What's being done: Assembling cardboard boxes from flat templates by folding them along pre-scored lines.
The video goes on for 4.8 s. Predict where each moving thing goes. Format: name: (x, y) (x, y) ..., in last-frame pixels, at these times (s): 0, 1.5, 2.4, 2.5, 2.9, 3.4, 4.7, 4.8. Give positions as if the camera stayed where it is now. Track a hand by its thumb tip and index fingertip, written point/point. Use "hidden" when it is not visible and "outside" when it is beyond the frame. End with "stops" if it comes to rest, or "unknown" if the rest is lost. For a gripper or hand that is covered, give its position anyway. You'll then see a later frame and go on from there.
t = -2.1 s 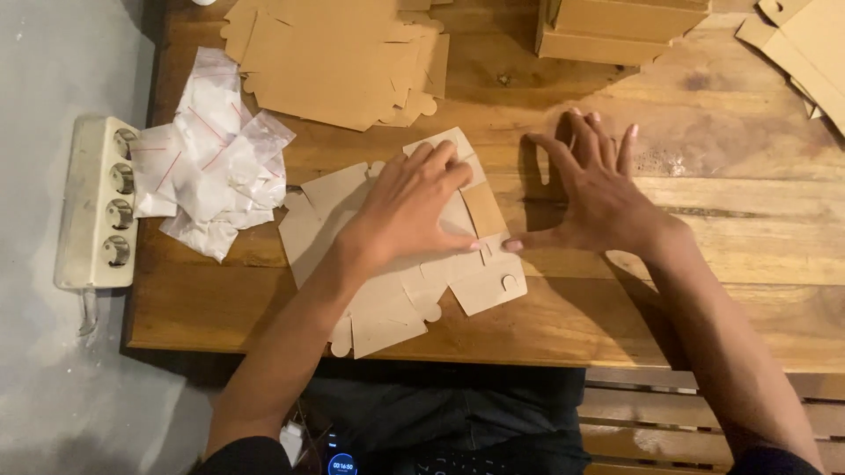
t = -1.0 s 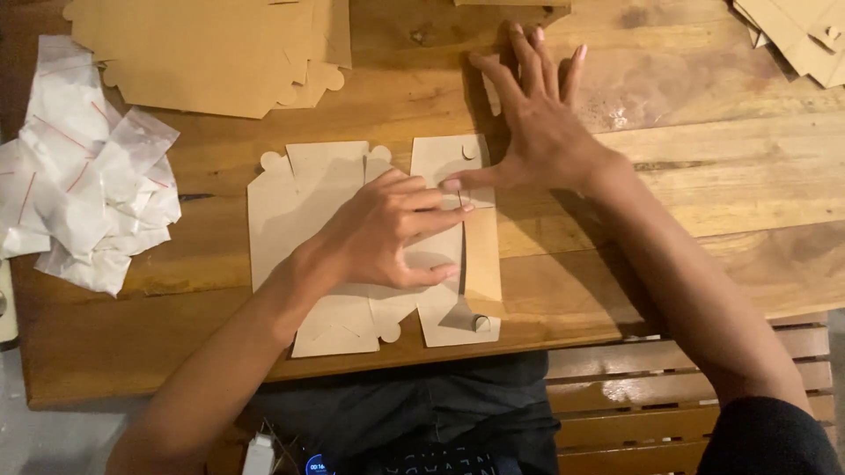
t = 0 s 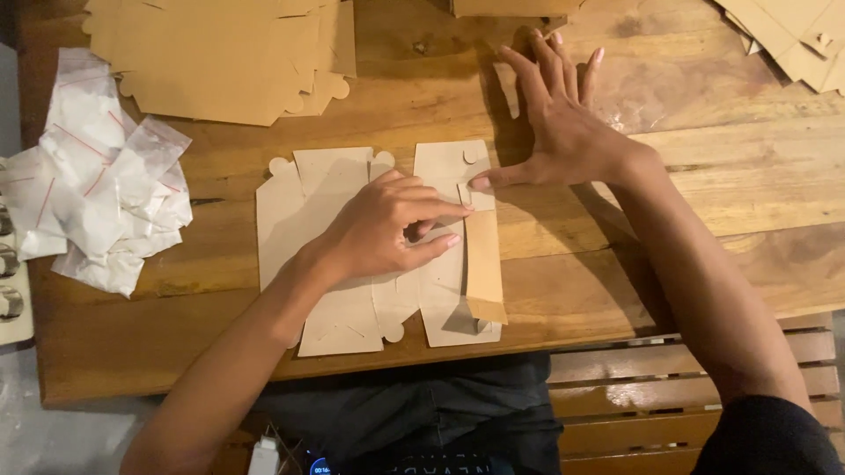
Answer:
left hand: (449, 237)/(468, 218) (449, 237)/(469, 217) (451, 236)/(470, 218) (451, 235)/(470, 218) (452, 235)/(470, 217) (452, 235)/(471, 216) (444, 225)/(441, 213) (446, 227)/(451, 212)
right hand: (475, 193)/(496, 49) (471, 198)/(484, 67) (494, 192)/(500, 57) (498, 189)/(501, 55) (494, 191)/(495, 54) (458, 195)/(468, 81) (490, 151)/(498, 134) (502, 125)/(514, 146)

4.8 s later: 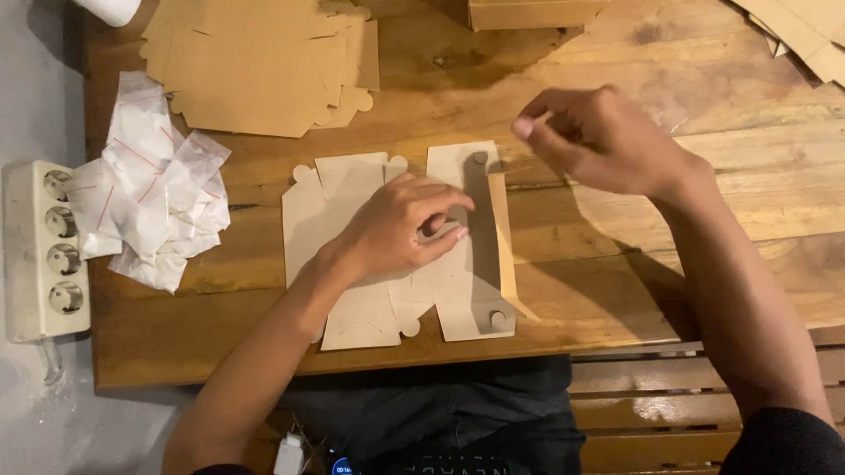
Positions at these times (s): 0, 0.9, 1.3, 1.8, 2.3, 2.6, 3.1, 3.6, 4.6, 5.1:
flat die-cut cardboard box template: (407, 247) (408, 244) (409, 243) (414, 241) (415, 244) (426, 232) (438, 230) (447, 212) (432, 201) (431, 200)
left hand: (463, 228)/(468, 214) (466, 228)/(477, 202) (462, 216)/(476, 197) (462, 230)/(461, 184) (462, 250)/(451, 189) (481, 291)/(474, 196) (477, 304)/(488, 205) (472, 284)/(467, 205) (473, 267)/(472, 168) (468, 240)/(467, 171)
right hand: (517, 130)/(529, 150) (545, 218)/(485, 224) (525, 299)/(519, 301) (503, 247)/(516, 243) (520, 191)/(505, 158) (492, 168)/(490, 134) (519, 191)/(532, 185) (493, 270)/(504, 267) (480, 242)/(451, 123) (478, 267)/(427, 106)

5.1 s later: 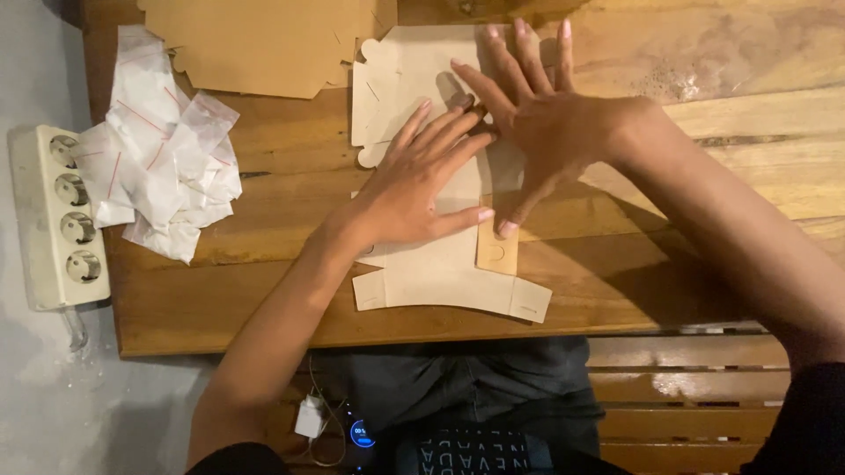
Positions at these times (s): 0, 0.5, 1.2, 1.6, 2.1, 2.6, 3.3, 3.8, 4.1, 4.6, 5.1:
left hand: (493, 213)/(493, 137) (493, 237)/(486, 155) (491, 245)/(497, 139) (490, 245)/(485, 145) (492, 250)/(492, 156) (491, 250)/(498, 145) (493, 249)/(494, 147) (493, 250)/(487, 164) (492, 251)/(493, 167) (372, 181)/(358, 140) (353, 225)/(343, 202)
right hand: (501, 241)/(450, 62) (503, 287)/(431, 110) (509, 213)/(444, 88) (503, 263)/(438, 95) (498, 283)/(438, 106) (508, 235)/(438, 110) (494, 237)/(437, 106) (497, 283)/(444, 101) (492, 295)/(433, 116) (508, 231)/(445, 120) (489, 276)/(431, 127)

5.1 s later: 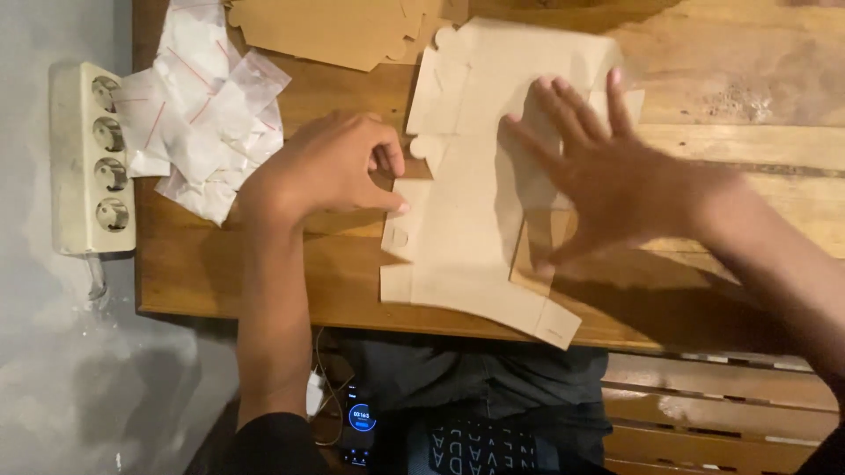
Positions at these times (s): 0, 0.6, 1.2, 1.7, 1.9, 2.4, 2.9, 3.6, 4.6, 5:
flat die-cut cardboard box template: (499, 169) (516, 150) stops
left hand: (399, 206)/(391, 182) (427, 191)/(404, 190) (458, 188)/(455, 163) (460, 244)/(459, 160) (455, 259)/(463, 163) (454, 206)/(463, 150) (456, 217)/(457, 166) (459, 262)/(464, 171) (452, 198)/(463, 165) (454, 233)/(462, 168)
right hand: (529, 277)/(496, 115) (493, 177)/(488, 81) (476, 191)/(491, 81) stops

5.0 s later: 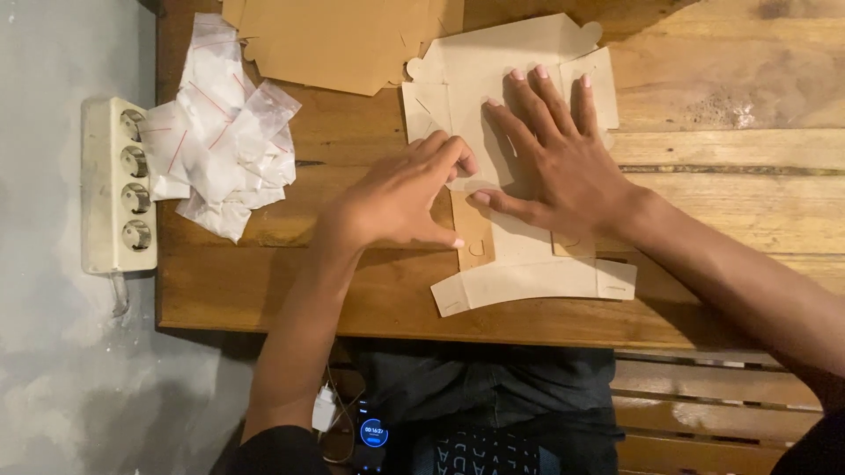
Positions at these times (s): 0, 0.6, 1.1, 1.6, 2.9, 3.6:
left hand: (456, 242)/(461, 181) (461, 259)/(465, 180) (449, 202)/(461, 174) (463, 206)/(460, 173) (462, 219)/(463, 172) (449, 191)/(462, 169)

